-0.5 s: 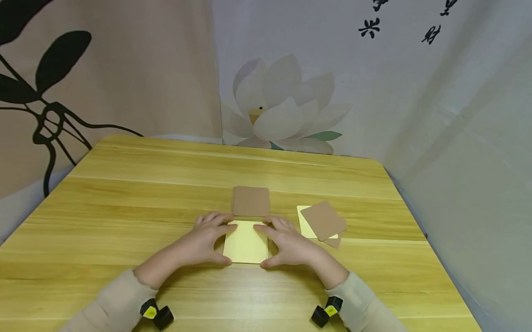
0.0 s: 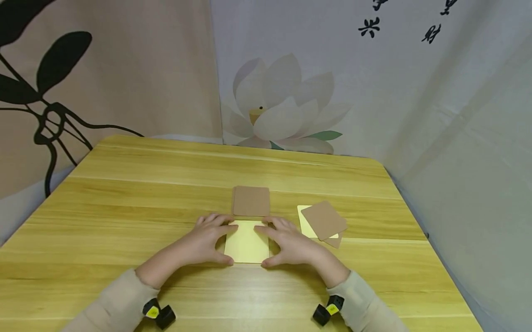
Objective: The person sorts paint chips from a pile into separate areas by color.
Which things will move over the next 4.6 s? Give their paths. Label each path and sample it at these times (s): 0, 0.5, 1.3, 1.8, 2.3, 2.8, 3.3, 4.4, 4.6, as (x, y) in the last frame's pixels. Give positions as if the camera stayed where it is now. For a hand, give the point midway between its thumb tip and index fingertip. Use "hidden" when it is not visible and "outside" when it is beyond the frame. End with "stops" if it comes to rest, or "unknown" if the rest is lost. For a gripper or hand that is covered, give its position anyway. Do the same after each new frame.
left hand: (232, 244) (245, 234) (277, 226) (295, 227) (312, 225) stops
right hand: (253, 245) (267, 236) (301, 225) (314, 222) (321, 221) stops

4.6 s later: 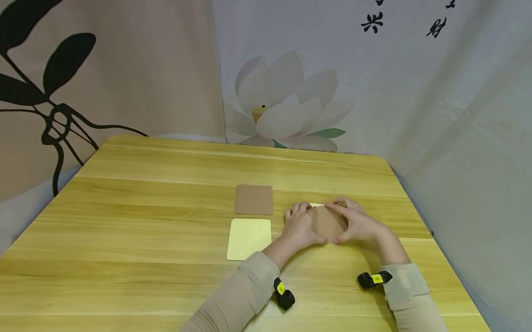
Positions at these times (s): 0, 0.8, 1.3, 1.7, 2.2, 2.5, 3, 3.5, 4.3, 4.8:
brown square paint chip: (328, 223) (328, 226) (329, 227) (328, 228) (327, 230) (325, 230) (319, 231) (295, 221) (262, 200) (255, 196)
left hand: (317, 226) (318, 228) (319, 226) (319, 228) (317, 231) (315, 231) (307, 231) (286, 221) (252, 200) (245, 195)
right hand: (323, 222) (322, 225) (322, 226) (322, 227) (321, 229) (320, 228) (314, 229) (293, 219) (261, 199) (254, 195)

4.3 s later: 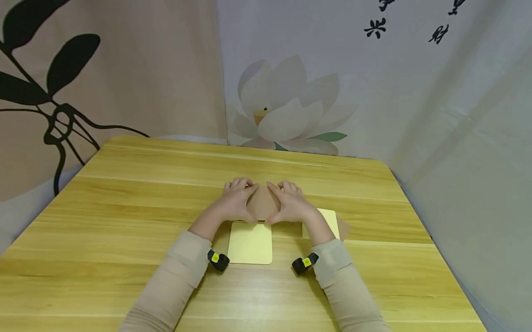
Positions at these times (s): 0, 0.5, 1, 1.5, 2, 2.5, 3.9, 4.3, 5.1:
yellow square paint chip: (321, 224) (321, 224) (321, 224) (321, 224) (321, 224) (321, 224) (320, 225) (320, 226) (307, 227)
left hand: (253, 202) (246, 197) (244, 198) (247, 197) (258, 202) (277, 212) (305, 225) (305, 227) (293, 228)
right hand: (262, 202) (255, 197) (253, 198) (257, 201) (268, 205) (290, 213) (323, 227) (321, 227) (309, 229)

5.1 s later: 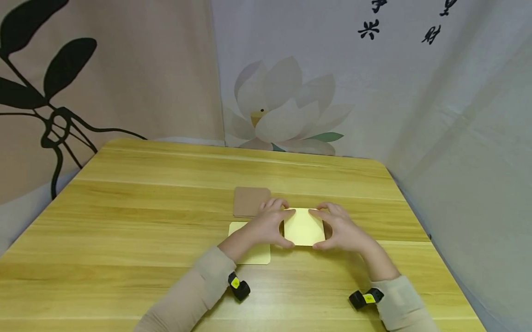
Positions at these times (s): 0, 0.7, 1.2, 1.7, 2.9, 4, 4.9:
yellow square paint chip: (304, 227) (272, 234) (255, 240) (248, 242) stops
left hand: (290, 228) (259, 234) (241, 241) (234, 243) (261, 233) (308, 223) (316, 223)
right hand: (306, 229) (275, 235) (257, 241) (251, 244) (275, 236) (323, 228) (328, 228)

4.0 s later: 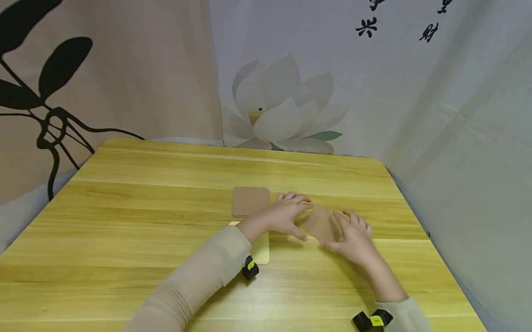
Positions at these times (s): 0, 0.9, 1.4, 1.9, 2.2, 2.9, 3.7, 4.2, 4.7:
brown square paint chip: (322, 225) (325, 226) (325, 226) (325, 225) (324, 224) (302, 211) (265, 201) (254, 200) (250, 201)
left hand: (307, 222) (315, 222) (316, 223) (316, 222) (315, 221) (295, 209) (258, 200) (245, 200) (242, 201)
right hand: (322, 227) (327, 227) (326, 228) (326, 226) (324, 225) (305, 213) (268, 200) (256, 199) (252, 200)

